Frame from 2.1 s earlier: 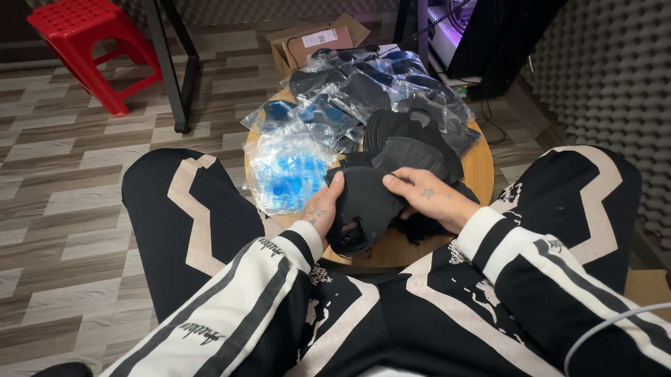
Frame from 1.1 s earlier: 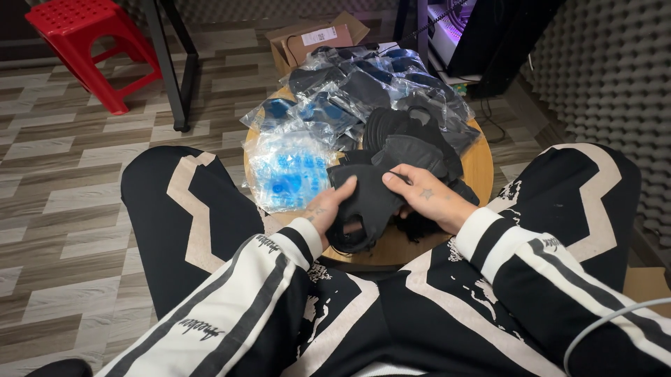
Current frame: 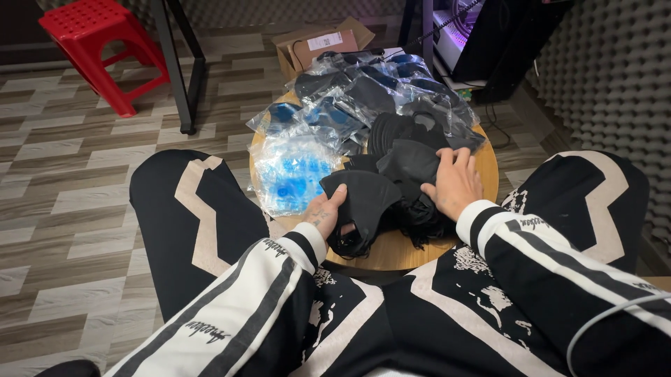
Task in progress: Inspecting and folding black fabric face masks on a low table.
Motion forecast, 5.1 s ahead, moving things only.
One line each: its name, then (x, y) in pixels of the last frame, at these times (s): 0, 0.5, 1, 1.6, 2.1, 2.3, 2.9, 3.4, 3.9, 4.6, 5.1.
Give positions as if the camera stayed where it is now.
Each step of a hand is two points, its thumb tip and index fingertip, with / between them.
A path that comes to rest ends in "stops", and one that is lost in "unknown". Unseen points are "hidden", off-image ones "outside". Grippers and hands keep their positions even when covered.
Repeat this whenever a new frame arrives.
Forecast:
black fabric mask: (410, 163) (416, 166) (393, 203) (373, 199) hidden hidden hidden hidden hidden hidden hidden
black fabric mask: hidden hidden (413, 158) (413, 158) (413, 158) (413, 158) (413, 158) (413, 158) (413, 158) (420, 170) (367, 200)
left hand: (346, 182)/(339, 191) (342, 182)/(337, 191) (339, 177)/(332, 185) (349, 158)/(350, 181) (346, 164)/(349, 177) (332, 156)/(352, 153) (351, 182)/(345, 190) (348, 184)/(339, 190) (347, 185)/(336, 190) (337, 173)/(326, 179) (354, 182)/(342, 183)
right hand: (427, 187)/(443, 155) (440, 161)/(445, 151) (419, 183)/(411, 177) (399, 188)/(405, 183) (395, 181)/(391, 190) (393, 178)/(387, 192) (390, 184)/(391, 190) (423, 175)/(433, 155) (430, 178)/(448, 148) (454, 153)/(450, 151) (396, 183)/(398, 180)

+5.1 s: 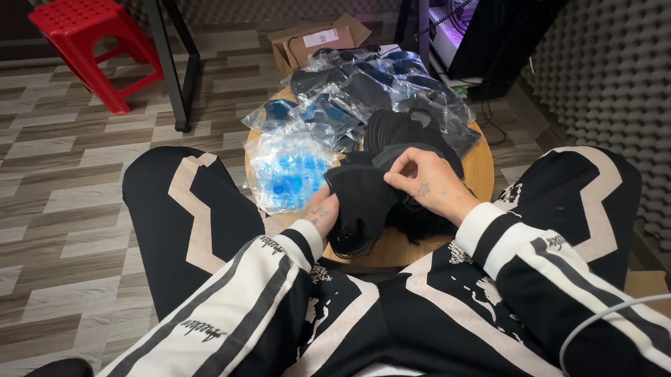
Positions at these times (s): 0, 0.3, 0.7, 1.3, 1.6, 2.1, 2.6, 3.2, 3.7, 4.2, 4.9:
stack of black fabric masks: (360, 204) (362, 202) (367, 193) (381, 169) (386, 168) (387, 170) (388, 171) (386, 170) (386, 172) (389, 173) (396, 157)
clear plastic bag: (289, 172) (289, 172) (289, 172) (289, 172) (289, 172) (297, 167) (305, 169) (302, 170) (304, 171) (309, 169) (358, 168)
left hand: (350, 179)/(339, 181) (330, 151)/(341, 174) (344, 165)/(337, 173) (325, 160)/(322, 164) (284, 167)/(267, 165) (274, 162)/(264, 155) (291, 152)/(281, 144) (290, 168)/(281, 149) (298, 172)/(278, 141) (287, 150)/(276, 154) (327, 141)/(316, 132)
right hand: (392, 180)/(393, 177) (393, 179)/(396, 176) (381, 181)/(386, 179) (391, 171)/(390, 170) (393, 171)/(392, 171) (395, 173)/(392, 174) (396, 176)/(393, 177) (395, 179)/(391, 179) (394, 183)/(391, 184) (396, 180)/(394, 181) (413, 162)/(410, 158)

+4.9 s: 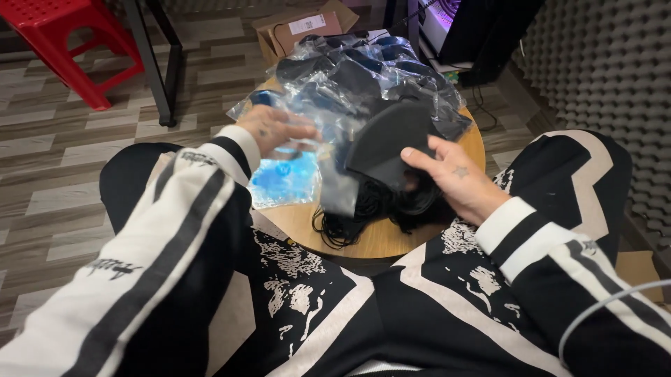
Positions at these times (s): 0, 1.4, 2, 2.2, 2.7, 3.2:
stack of black fabric masks: (386, 147) (382, 175) (374, 180) (378, 171) (374, 165) (361, 122)
clear plastic bag: (330, 152) (358, 184) (368, 181) (375, 170) (380, 162) (367, 101)
left hand: (314, 131)/(304, 123) (379, 177)/(371, 158) (397, 164)/(388, 123) (365, 123)/(333, 93) (367, 147)/(358, 138) (339, 111)/(326, 112)
right hand: (402, 151)/(400, 147) (399, 171)/(397, 161) (399, 185)/(393, 172) (406, 177)/(406, 177) (400, 172)/(401, 165) (396, 156)/(395, 161)

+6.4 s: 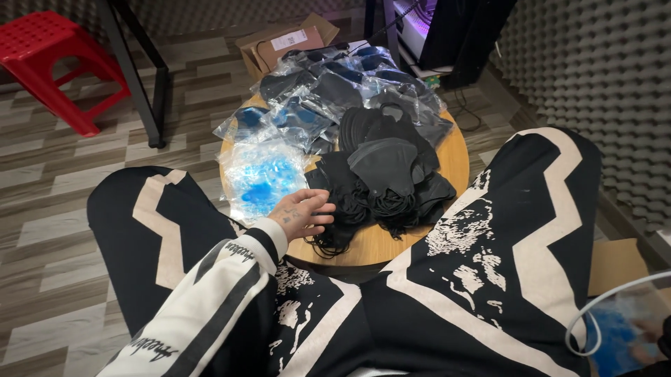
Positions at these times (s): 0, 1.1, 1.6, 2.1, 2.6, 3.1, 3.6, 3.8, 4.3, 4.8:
black fabric mask: (384, 165) (384, 165) (384, 165) (384, 165) (389, 165) (371, 191) (335, 209) (341, 209) (340, 202) (341, 202)
black fabric mask: hidden hidden hidden hidden hidden hidden (374, 164) (374, 164) (374, 164) (388, 169)
left hand: (324, 194)/(326, 194) (322, 205)/(325, 203) (322, 203)/(324, 203) (324, 205)/(327, 204) (324, 204)/(325, 202) (347, 166)/(343, 170) (329, 188)/(316, 196) (337, 197)/(324, 197) (335, 189)/(328, 193) (330, 186)/(320, 193)

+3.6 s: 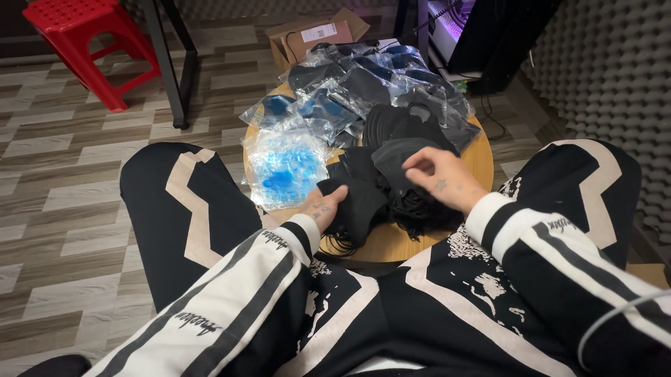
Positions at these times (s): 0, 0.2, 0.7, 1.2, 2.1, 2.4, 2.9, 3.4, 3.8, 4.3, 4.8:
black fabric mask: (356, 206) (362, 207) (364, 200) (364, 200) (361, 206) (371, 204) (370, 196) (370, 201) (357, 196) stops
black fabric mask: (396, 162) (396, 162) (396, 162) (416, 170) (370, 195) (373, 200) hidden hidden hidden hidden hidden
left hand: (352, 185)/(337, 191) (360, 194)/(345, 194) (360, 187)/(351, 189) (355, 183)/(342, 189) (354, 174)/(357, 184) (361, 161)/(344, 184) (340, 160)/(353, 153) (363, 183)/(360, 189) (343, 178)/(335, 186) stops
right hand: (412, 175)/(409, 168) (430, 171)/(431, 155) (432, 179)/(441, 150) (448, 157)/(446, 147) (392, 188)/(397, 186) (393, 189)/(397, 184) (394, 182)/(384, 190) (391, 183)/(385, 187) (416, 174)/(416, 165) (422, 177)/(429, 147) (438, 155)/(439, 145)

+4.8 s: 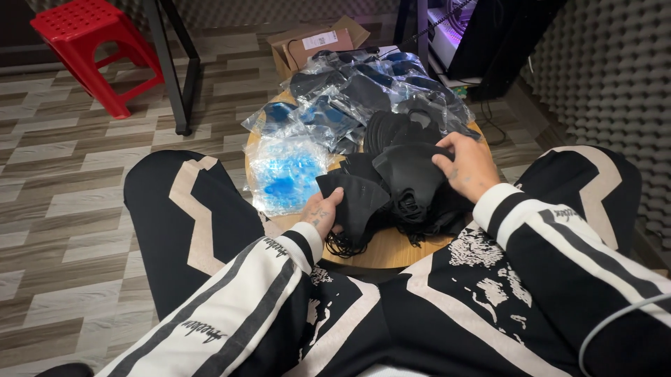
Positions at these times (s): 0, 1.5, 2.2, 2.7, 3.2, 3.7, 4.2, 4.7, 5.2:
black fabric mask: (413, 174) (369, 201) hidden hidden hidden hidden hidden hidden hidden
black fabric mask: hidden (404, 164) (404, 164) (404, 164) (404, 164) (404, 164) (404, 164) (416, 174) (366, 200)
left hand: (344, 185)/(337, 192) (341, 158)/(348, 179) (331, 167)/(344, 160) (356, 171)/(364, 175) (346, 186)/(339, 193) (351, 185)/(345, 193) (349, 189)/(346, 196) (338, 181)/(333, 188) (353, 189)/(350, 189)
right hand: (437, 160)/(439, 150) (395, 188)/(399, 186) (392, 182)/(382, 189) (390, 182)/(381, 184) (411, 185)/(409, 179) (418, 189)/(415, 175) (432, 174)/(430, 164) (448, 155)/(445, 150) (394, 187)/(395, 183)

